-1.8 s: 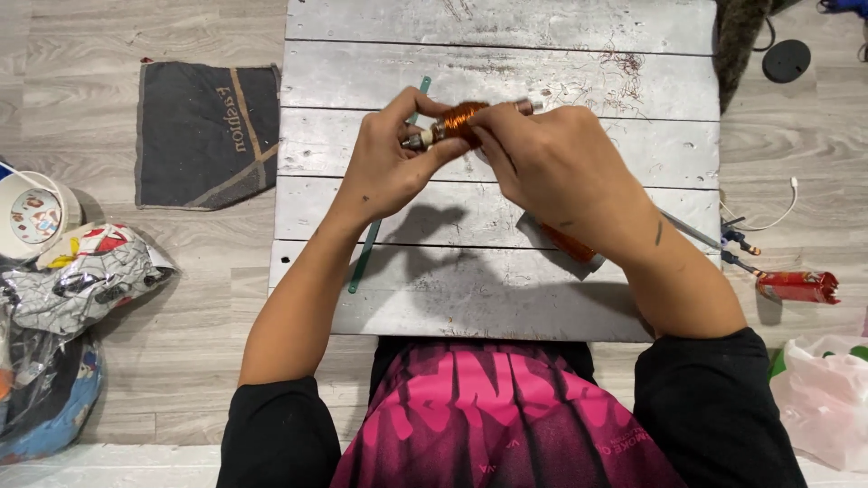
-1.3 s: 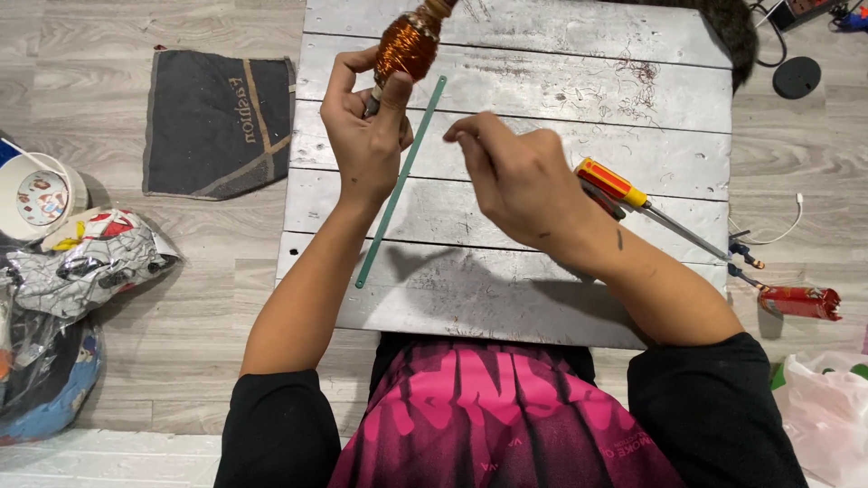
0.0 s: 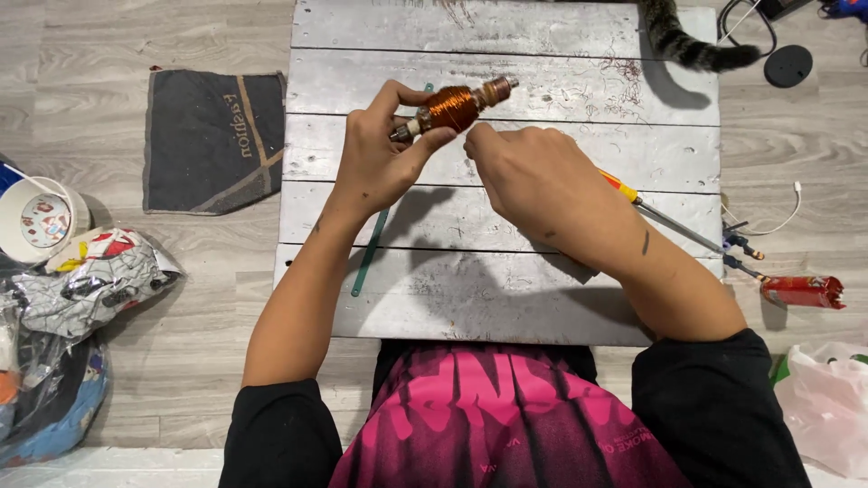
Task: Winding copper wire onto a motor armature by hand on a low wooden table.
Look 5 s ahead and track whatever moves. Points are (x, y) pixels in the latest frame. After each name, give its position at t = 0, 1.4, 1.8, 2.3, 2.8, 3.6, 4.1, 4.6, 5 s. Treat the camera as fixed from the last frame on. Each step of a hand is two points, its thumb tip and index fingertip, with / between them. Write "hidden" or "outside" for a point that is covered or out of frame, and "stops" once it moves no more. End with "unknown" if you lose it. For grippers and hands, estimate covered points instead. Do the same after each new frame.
copper-wound motor armature: (452, 110) (377, 71) (374, 79) (373, 97) (383, 86) (382, 137) (361, 114) (356, 106) (367, 104)
left hand: (451, 133)/(430, 110) (350, 92)/(369, 97) (337, 95)/(355, 124) (333, 107)/(385, 106) (344, 95)/(427, 93) (445, 161)/(428, 143) (424, 130)/(403, 119) (414, 119)/(398, 112) (430, 117)/(410, 109)
right hand: (493, 159)/(495, 160) (464, 146)/(454, 150) (469, 143)/(457, 156) (478, 138)/(469, 154) (482, 138)/(467, 158) (508, 173)/(488, 163) (560, 147)/(551, 126) (572, 136)/(573, 117) (551, 135)/(556, 132)

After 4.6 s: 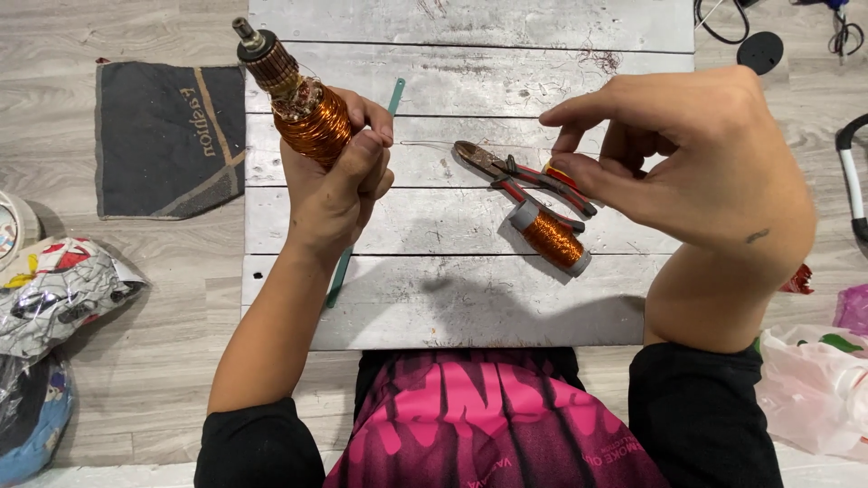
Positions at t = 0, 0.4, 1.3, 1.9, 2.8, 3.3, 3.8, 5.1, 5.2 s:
copper-wound motor armature: (313, 119) (326, 115) (387, 158) (207, 51) (188, 42) (327, 61) (426, 91) (433, 132) (434, 137)
left hand: (379, 133)/(362, 123) (397, 127)/(375, 119) (447, 180)/(429, 167) (268, 50)/(255, 50) (241, 40)/(233, 50) (376, 82)/(354, 87) (464, 120)/(444, 124) (428, 151)/(455, 127) (434, 157)/(460, 129)
right hand: (551, 149)/(551, 129) (528, 148)/(533, 145) (498, 185)/(497, 193) (602, 163)/(581, 156) (628, 17)/(623, 38) (587, 84)/(593, 47) (450, 149)/(440, 77) (494, 119)/(496, 119) (496, 115)/(498, 117)

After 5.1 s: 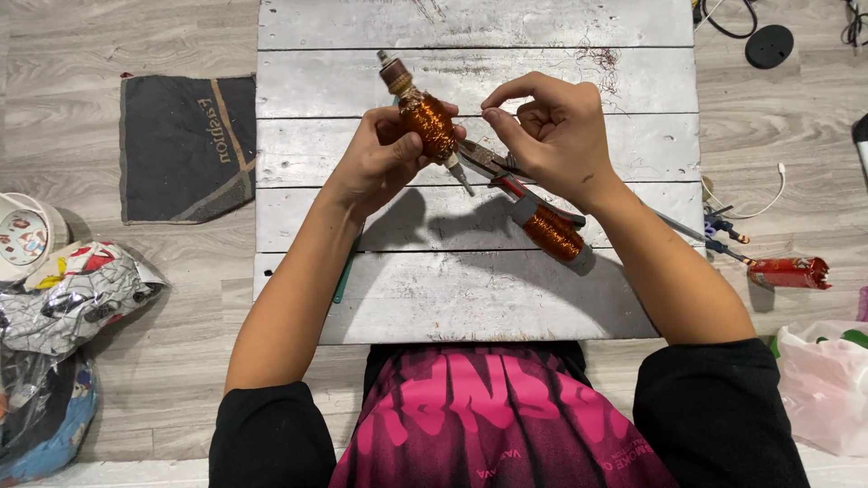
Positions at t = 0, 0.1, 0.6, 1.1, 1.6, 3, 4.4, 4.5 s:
copper-wound motor armature: (427, 126) (428, 130) (425, 130) (420, 101) (450, 136) (416, 117) (443, 173) (441, 170)
left hand: (422, 143)/(449, 121) (428, 149)/(454, 123) (426, 154)/(442, 112) (438, 121)/(419, 76) (466, 163)/(459, 106) (430, 145)/(426, 87) (442, 202)/(456, 146) (439, 198)/(454, 147)
right hand: (486, 112)/(488, 112) (487, 108)/(490, 110) (470, 122)/(457, 126) (442, 187)/(441, 185) (505, 115)/(499, 118) (437, 170)/(427, 176) (466, 133)/(459, 139) (459, 133)/(448, 140)

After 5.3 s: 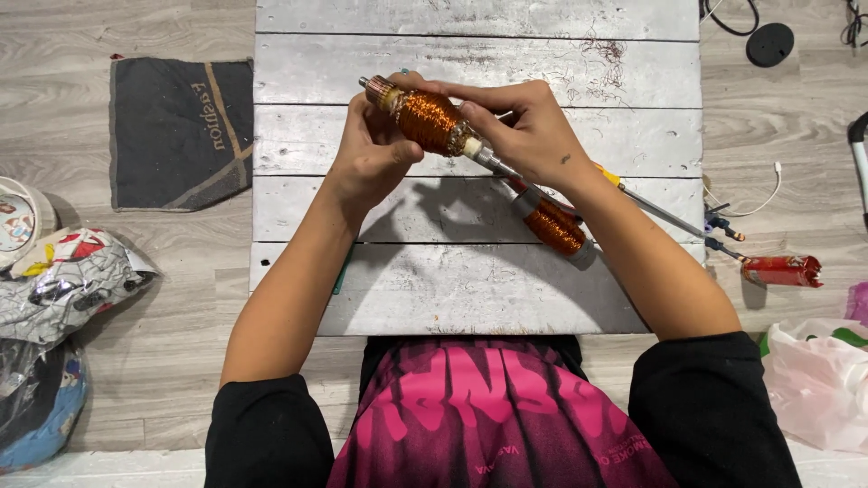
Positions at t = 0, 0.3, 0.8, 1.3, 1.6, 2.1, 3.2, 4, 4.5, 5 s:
copper-wound motor armature: (429, 122) (420, 115) (398, 79) (380, 59) (422, 84) (434, 89) (433, 131) (437, 97) (447, 120) (447, 117)
left hand: (421, 150)/(421, 88) (407, 139)/(400, 78) (395, 108)/(383, 57) (380, 81)/(364, 72) (426, 104)/(401, 65) (449, 113)/(424, 66) (439, 173)/(435, 95) (444, 125)/(425, 75) (459, 142)/(451, 91) (454, 138)/(440, 87)
right hand: (460, 107)/(439, 94) (456, 121)/(435, 114) (515, 76)/(472, 64) (502, 91)/(490, 62) (438, 142)/(422, 129) (485, 125)/(468, 116) (464, 100)/(465, 110) (448, 171)/(448, 172) (491, 113)/(486, 112) (480, 117)/(482, 87)

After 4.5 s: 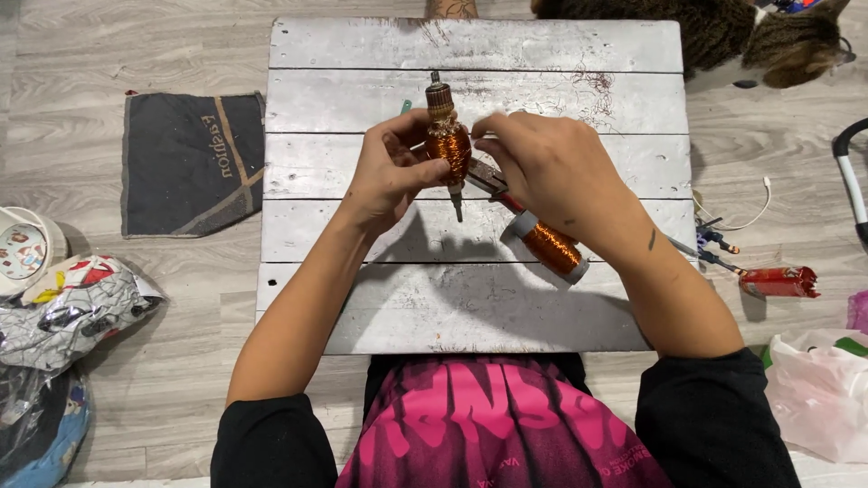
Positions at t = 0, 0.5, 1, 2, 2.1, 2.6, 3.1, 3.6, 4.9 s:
copper-wound motor armature: (448, 148) (448, 145) (446, 133) (455, 169) (459, 154) (458, 135) (451, 133) (452, 132) (441, 136)
left hand: (459, 168)/(451, 122) (455, 165)/(440, 118) (444, 145)/(447, 99) (426, 146)/(458, 125) (429, 135)/(459, 117) (445, 139)/(459, 100) (438, 140)/(456, 113) (442, 139)/(446, 104) (430, 133)/(427, 117)
right hand: (488, 140)/(484, 140) (478, 144)/(479, 118) (478, 136)/(464, 108) (458, 185)/(447, 149) (460, 180)/(452, 151) (448, 156)/(465, 127) (447, 158)/(481, 115) (449, 158)/(478, 116) (452, 154)/(469, 139)

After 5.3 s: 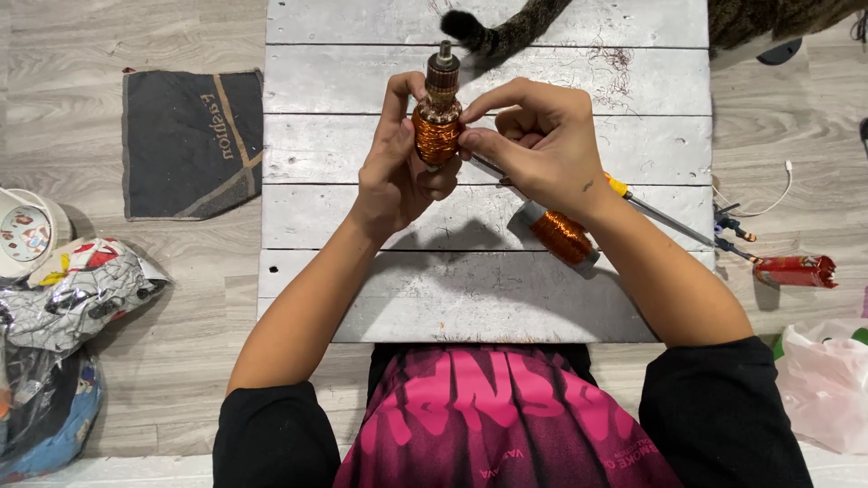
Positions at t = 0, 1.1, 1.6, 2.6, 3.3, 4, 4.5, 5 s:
copper-wound motor armature: (437, 133) (469, 211) (462, 144) (378, 78) (476, 178) (441, 105) (438, 128) (432, 119)
left hand: (415, 121)/(424, 103) (461, 206)/(461, 163) (475, 151)/(491, 118) (343, 73)/(394, 44) (482, 183)/(501, 143) (421, 111)/(455, 75) (424, 145)/(463, 104) (422, 147)/(447, 101)
right hand: (459, 136)/(464, 123) (462, 158)/(474, 161) (471, 151)/(482, 156) (489, 95)/(481, 100) (491, 120)/(482, 132) (469, 127)/(467, 121) (474, 112)/(476, 109) (468, 103)/(464, 107)

